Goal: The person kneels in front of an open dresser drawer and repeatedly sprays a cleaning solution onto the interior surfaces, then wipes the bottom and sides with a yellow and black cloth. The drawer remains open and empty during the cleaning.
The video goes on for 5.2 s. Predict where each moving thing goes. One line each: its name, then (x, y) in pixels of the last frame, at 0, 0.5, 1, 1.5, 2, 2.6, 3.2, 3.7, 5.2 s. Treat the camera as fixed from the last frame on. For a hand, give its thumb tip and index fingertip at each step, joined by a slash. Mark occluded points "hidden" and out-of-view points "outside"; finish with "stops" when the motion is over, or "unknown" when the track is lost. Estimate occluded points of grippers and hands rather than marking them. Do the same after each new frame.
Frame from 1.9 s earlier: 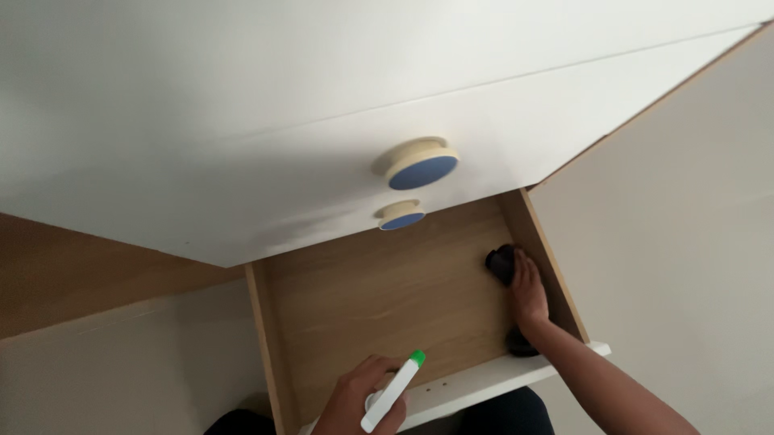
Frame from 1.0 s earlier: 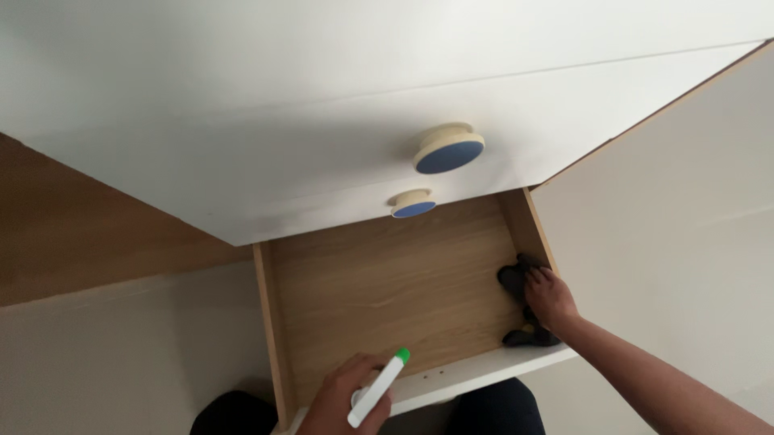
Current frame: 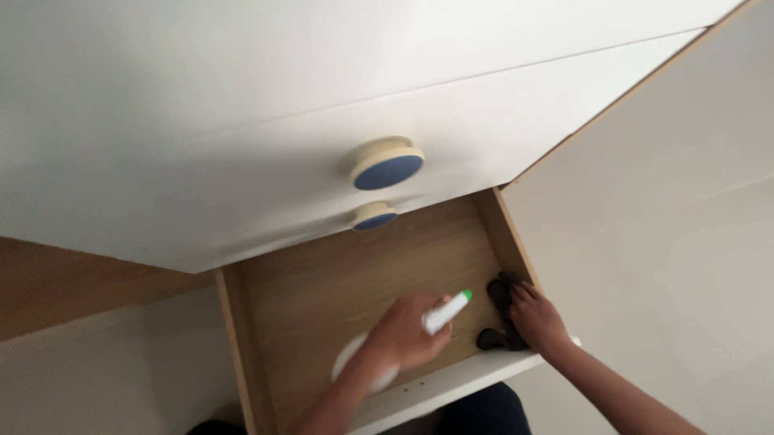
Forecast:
white spray bottle with green nozzle: (393, 344) (422, 312) (423, 311) (363, 358) (362, 389) (361, 395) (352, 412) (362, 407) outside
black and yellow cloth: (504, 314) (502, 312) (506, 312) (468, 248) (480, 262) (482, 250) (490, 253) (495, 278) (667, 415)
left hand: (446, 330)/(443, 316) (473, 306)/(463, 301) (476, 305)/(462, 287) (412, 350)/(402, 336) (382, 387)/(375, 367) (359, 392)/(360, 378) (351, 411)/(348, 397) (359, 406)/(361, 387) outside
right hand: (518, 316)/(519, 303) (516, 318)/(515, 301) (498, 341)/(514, 302) (478, 260)/(483, 237) (490, 281)/(494, 245) (494, 262)/(497, 233) (498, 265)/(501, 236) (507, 280)/(517, 272) (724, 424)/(637, 371)

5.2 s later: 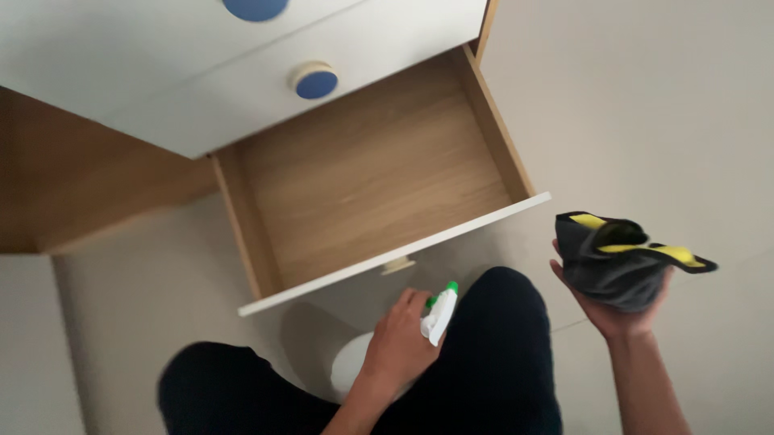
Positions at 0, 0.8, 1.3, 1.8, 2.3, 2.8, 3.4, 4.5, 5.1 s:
white spray bottle with green nozzle: (397, 344) (427, 336) (430, 380) (340, 385) (348, 379) (443, 346) (376, 374) (444, 336) (340, 354)
black and yellow cloth: (619, 260) (542, 190) (469, 235) (337, 272) (324, 287) (477, 242) (348, 270) (516, 230) (394, 254)
left hand: (443, 332)/(432, 303) (458, 318)/(443, 299) (444, 349)/(433, 330) (340, 355)/(332, 337) (352, 361)/(339, 341) (467, 312)/(448, 291) (376, 340)/(361, 327) (470, 301)/(453, 292) (338, 324)/(322, 316)
right hand: (674, 259)/(599, 223) (561, 173)/(534, 177) (484, 248)/(477, 211) (347, 283)/(341, 257) (338, 292)/(326, 269) (488, 246)/(471, 224) (354, 271)/(347, 260) (523, 230)/(501, 211) (413, 258)/(394, 238)

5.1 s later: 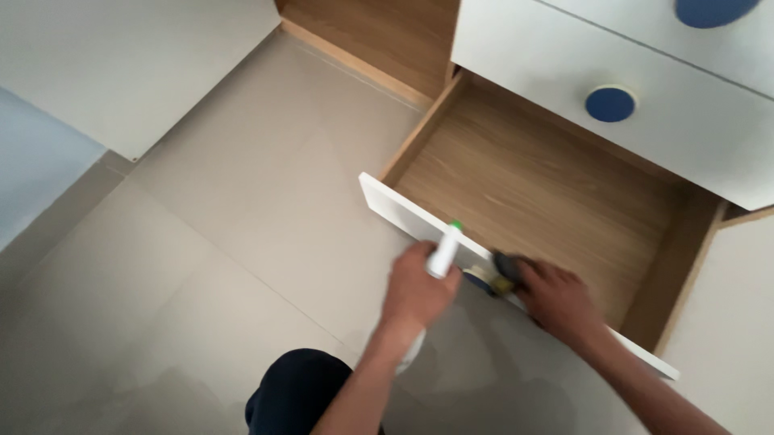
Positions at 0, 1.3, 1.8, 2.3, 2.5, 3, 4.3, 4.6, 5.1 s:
white spray bottle with green nozzle: (426, 290) (517, 327) (614, 339) (582, 334) (567, 349) (557, 328) (534, 308) (528, 312) (553, 349)
black and yellow cloth: (508, 274) (617, 332) outside (694, 335) (636, 288) (654, 220) (662, 223) (636, 292) outside
left hand: (455, 268)/(440, 251) (576, 296)/(560, 284) (674, 306)/(645, 303) (659, 312)/(626, 305) (641, 332)/(606, 323) (624, 318)/(598, 311) (605, 303)/(579, 296) (597, 300)/(576, 290) (625, 362)/(609, 344)
right hand: (520, 294)/(522, 264) (637, 340)/(628, 324) outside (704, 344)/(714, 319) (647, 320)/(646, 277) (649, 249)/(661, 214) (641, 232)/(644, 231) (608, 298)/(624, 296) outside

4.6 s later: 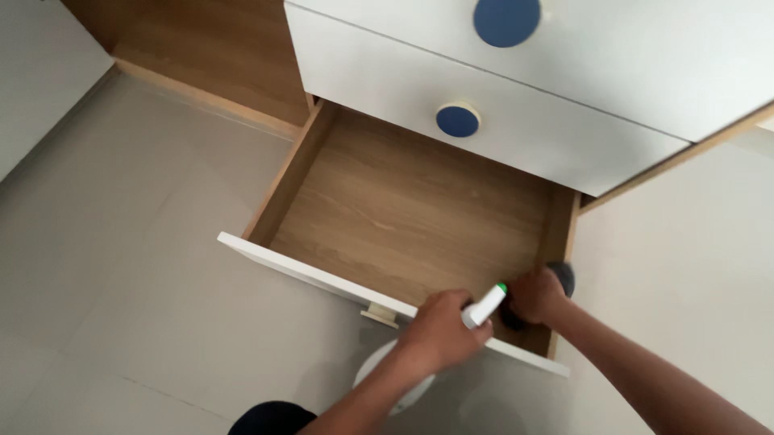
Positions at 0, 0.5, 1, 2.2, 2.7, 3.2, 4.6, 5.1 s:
white spray bottle with green nozzle: (429, 348) (461, 379) (481, 380) (450, 339) (398, 326) (355, 308) (317, 304) (290, 295)
black and yellow cloth: (538, 294) (650, 301) (615, 310) (549, 235) (517, 319) (465, 302) (429, 275) (309, 221)
left hand: (488, 325)/(472, 314) (524, 379)/(511, 362) (548, 372)/(523, 353) (514, 329)/(493, 306) (471, 312)/(456, 300) (412, 283)/(400, 287) (378, 277)/(365, 269) (343, 262)/(337, 257)
right hand: (516, 303)/(529, 299) (666, 282)/(646, 306) (628, 303)/(623, 316) (526, 248)/(526, 243) (466, 306)/(464, 299) (435, 291)/(438, 296) (440, 307)/(420, 280) (315, 261)/(302, 230)

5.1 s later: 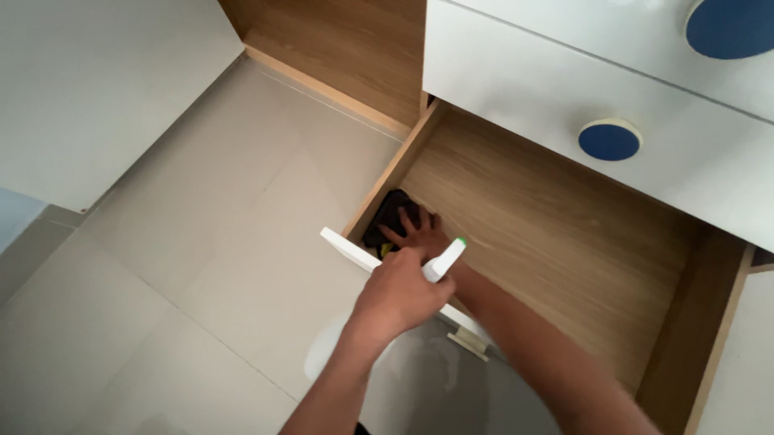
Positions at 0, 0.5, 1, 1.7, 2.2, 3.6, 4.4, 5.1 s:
white spray bottle with green nozzle: (387, 308) (395, 317) (393, 318) (398, 322) (395, 323) (352, 313) (345, 314) (347, 305)
black and yellow cloth: (393, 221) (539, 307) (488, 285) (595, 220) (507, 302) (484, 203) (427, 236) (427, 174)
left hand: (448, 282)/(436, 273) (459, 290)/(443, 281) (455, 290)/(441, 282) (459, 301)/(443, 297) (460, 296)/(439, 287) (416, 281)/(397, 271) (406, 277)/(389, 261) (403, 273)/(389, 258)
right hand: (395, 264)/(384, 230) (543, 350)/(527, 310) (486, 326)/(472, 294) (572, 241)/(584, 213) (508, 336)/(492, 301) (488, 230)/(482, 200) (438, 275)/(424, 252) (424, 212)/(417, 185)

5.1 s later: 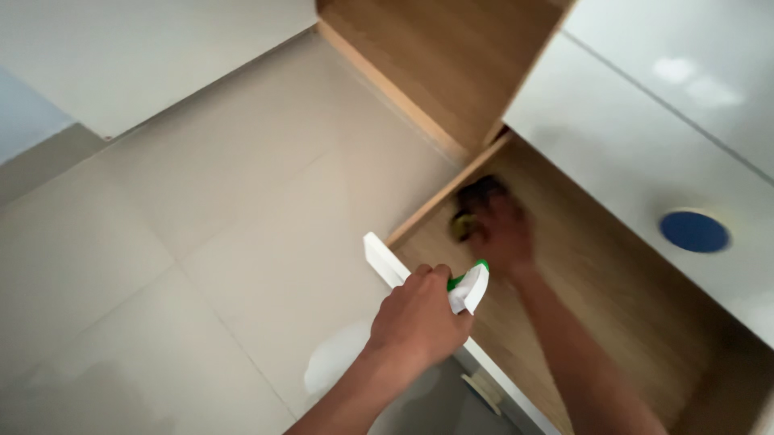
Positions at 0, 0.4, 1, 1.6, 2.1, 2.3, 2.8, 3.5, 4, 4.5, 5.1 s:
white spray bottle with green nozzle: (393, 332) (393, 346) (359, 327) (298, 391) (346, 384) (344, 369) (381, 395) outside outside outside outside
black and yellow cloth: (479, 205) (518, 298) (570, 309) (491, 266) (433, 186) (394, 206) (457, 190) (641, 276) (589, 355) (653, 289) (620, 345)
left hand: (464, 314)/(446, 293) (478, 333)/(455, 313) (434, 309)/(421, 300) (406, 358)/(382, 337) (406, 383)/(377, 356) (396, 374)/(370, 346) (413, 412)/(390, 371) outside/(481, 419) outside outside/(547, 423) outside
right hand: (466, 242)/(466, 214) (519, 324)/(514, 296) (554, 341)/(565, 302) (487, 282)/(492, 259) (442, 180)/(441, 181) (405, 201)/(401, 196) (455, 206)/(451, 190) (625, 298)/(634, 272) (581, 391)/(588, 348) (623, 296)/(663, 279) (590, 367)/(634, 338)

